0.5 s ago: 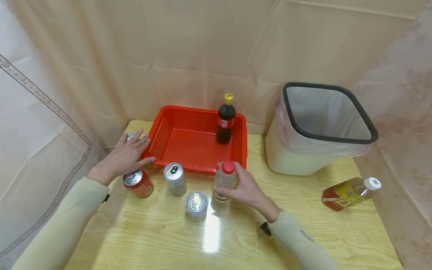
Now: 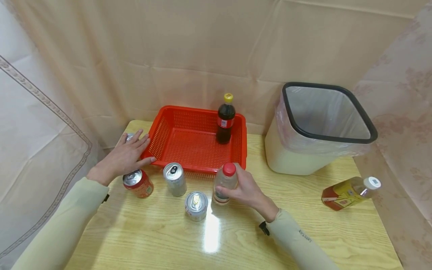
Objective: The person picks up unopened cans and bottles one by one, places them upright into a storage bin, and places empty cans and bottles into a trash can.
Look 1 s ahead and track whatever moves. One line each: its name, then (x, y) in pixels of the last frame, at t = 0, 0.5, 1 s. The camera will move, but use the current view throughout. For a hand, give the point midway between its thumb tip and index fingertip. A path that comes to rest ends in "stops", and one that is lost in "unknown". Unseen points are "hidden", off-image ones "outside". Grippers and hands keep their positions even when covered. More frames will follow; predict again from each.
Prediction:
clear water bottle with red cap: (225, 184) (231, 174) hidden
right hand: (221, 178) (228, 166) unknown

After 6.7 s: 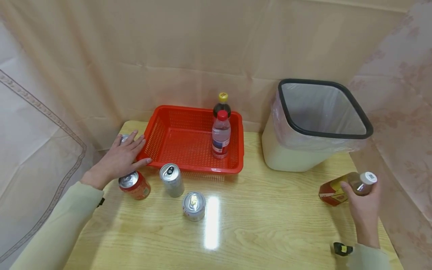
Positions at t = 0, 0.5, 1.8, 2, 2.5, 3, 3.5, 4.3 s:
amber tea bottle with white cap: (344, 188) (343, 190) (310, 182) (298, 175) (268, 156) (241, 146) (228, 148) (222, 151)
right hand: (354, 176) (350, 179) (315, 169) (302, 162) (271, 144) (244, 133) (227, 139) (218, 145)

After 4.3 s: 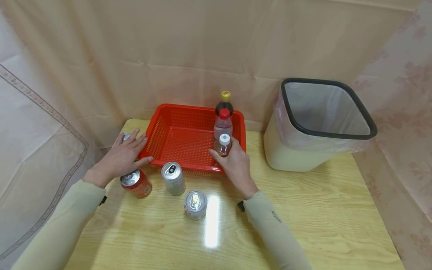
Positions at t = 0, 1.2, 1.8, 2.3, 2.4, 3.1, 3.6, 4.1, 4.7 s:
slim orange and green can: (127, 138) (127, 138) (127, 138) (127, 138) (127, 138) (127, 138) (132, 147) (133, 147) (122, 139)
right hand: (220, 144) (233, 148) (235, 152) unknown

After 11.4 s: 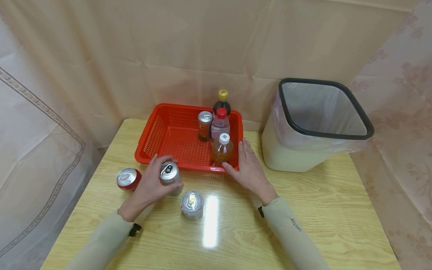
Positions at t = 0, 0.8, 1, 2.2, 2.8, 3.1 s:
tall silver can with black tab: (171, 178) (169, 177) (168, 176) (176, 163) (189, 145) hidden
left hand: (178, 171) (174, 169) (173, 169) (181, 154) (195, 137) unknown

